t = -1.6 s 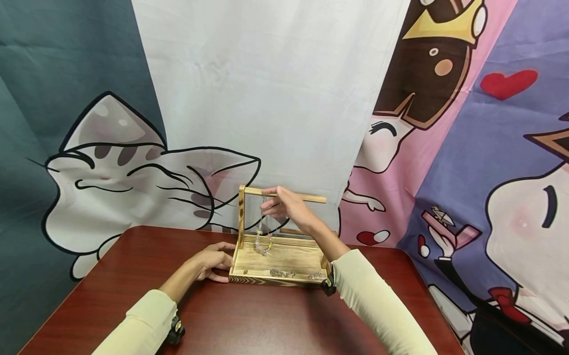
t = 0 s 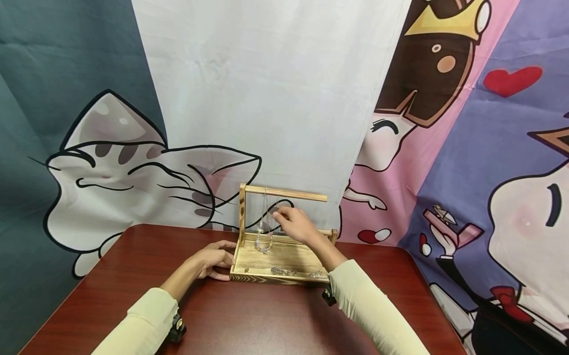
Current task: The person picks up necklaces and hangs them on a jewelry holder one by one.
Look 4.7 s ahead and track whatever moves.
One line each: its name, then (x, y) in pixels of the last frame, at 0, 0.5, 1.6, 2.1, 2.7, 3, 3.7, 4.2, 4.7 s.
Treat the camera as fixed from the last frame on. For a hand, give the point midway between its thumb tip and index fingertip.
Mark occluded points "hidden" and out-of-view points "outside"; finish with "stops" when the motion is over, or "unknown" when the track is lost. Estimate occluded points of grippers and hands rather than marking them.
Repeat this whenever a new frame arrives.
dark silver chain necklace: (283, 271) (283, 271) (283, 271) hidden hidden hidden (283, 257) (282, 257) (281, 263)
right hand: (273, 217) (277, 219) (265, 240) (263, 259) (268, 275) (269, 276) (273, 263) (273, 262) (288, 255)

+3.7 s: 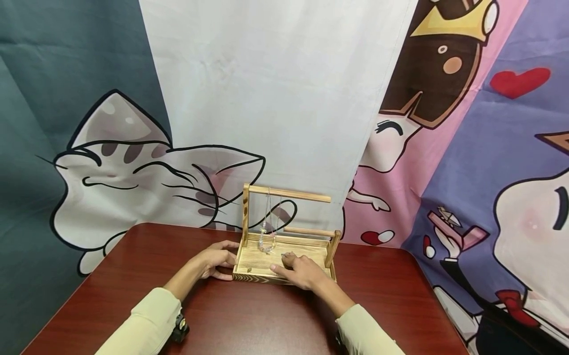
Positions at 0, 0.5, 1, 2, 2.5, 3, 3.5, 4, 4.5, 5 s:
right hand: (276, 264) (276, 262) (291, 256) (286, 263) (289, 264) (287, 255) stops

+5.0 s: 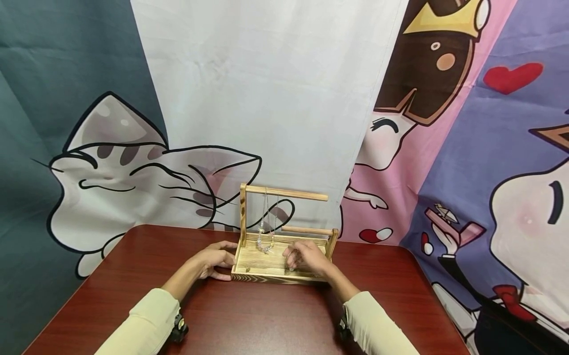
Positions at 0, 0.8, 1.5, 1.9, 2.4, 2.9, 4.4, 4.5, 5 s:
dark silver chain necklace: (288, 261) (294, 256) (298, 247) (300, 243) (306, 233) (314, 219) (337, 190) (337, 192) (323, 200)
right hand: (287, 252) (286, 231) (294, 214) (297, 205) (303, 193) (314, 179) (337, 144) (335, 145) (320, 156)

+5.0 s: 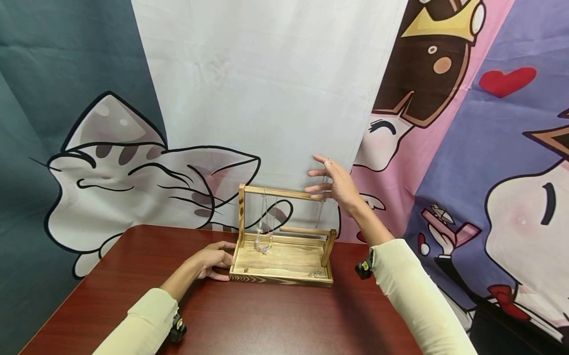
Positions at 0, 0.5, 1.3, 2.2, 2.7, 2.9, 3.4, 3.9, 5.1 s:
dark silver chain necklace: (321, 200) (310, 205) (292, 213) (283, 221) stops
right hand: (319, 157) (305, 163) (286, 172) (279, 194) (279, 206) (279, 209) (285, 212) (287, 217) (277, 248)

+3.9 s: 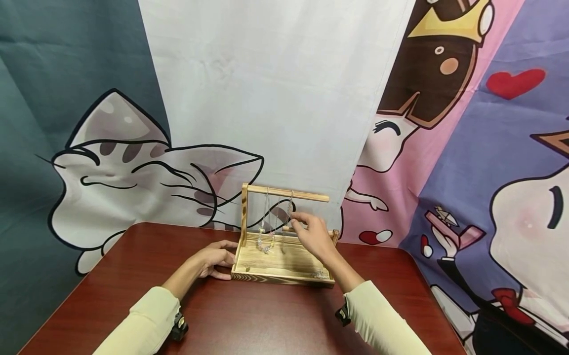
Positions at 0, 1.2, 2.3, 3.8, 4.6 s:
light silver chain necklace: (320, 273) hidden hidden hidden (293, 258)
right hand: (290, 217) (280, 248) (301, 277) (294, 283) (281, 267)

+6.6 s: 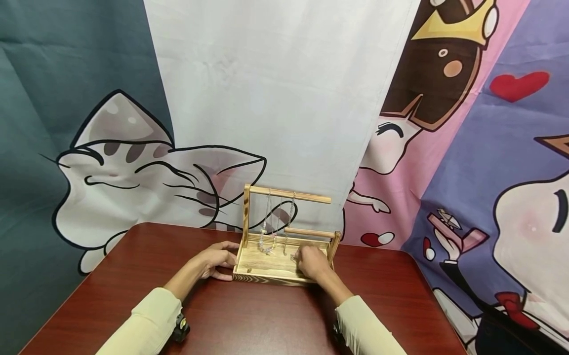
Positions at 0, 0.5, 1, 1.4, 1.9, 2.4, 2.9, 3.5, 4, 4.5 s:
light silver chain necklace: (296, 258) (298, 261) (297, 260) (298, 261) (304, 264) (302, 262) (303, 256) (309, 244) (313, 236) (318, 226)
right hand: (298, 259) (298, 250) (297, 252) (296, 249) (295, 253) (292, 243) (296, 230) (307, 215) (311, 204) (316, 195)

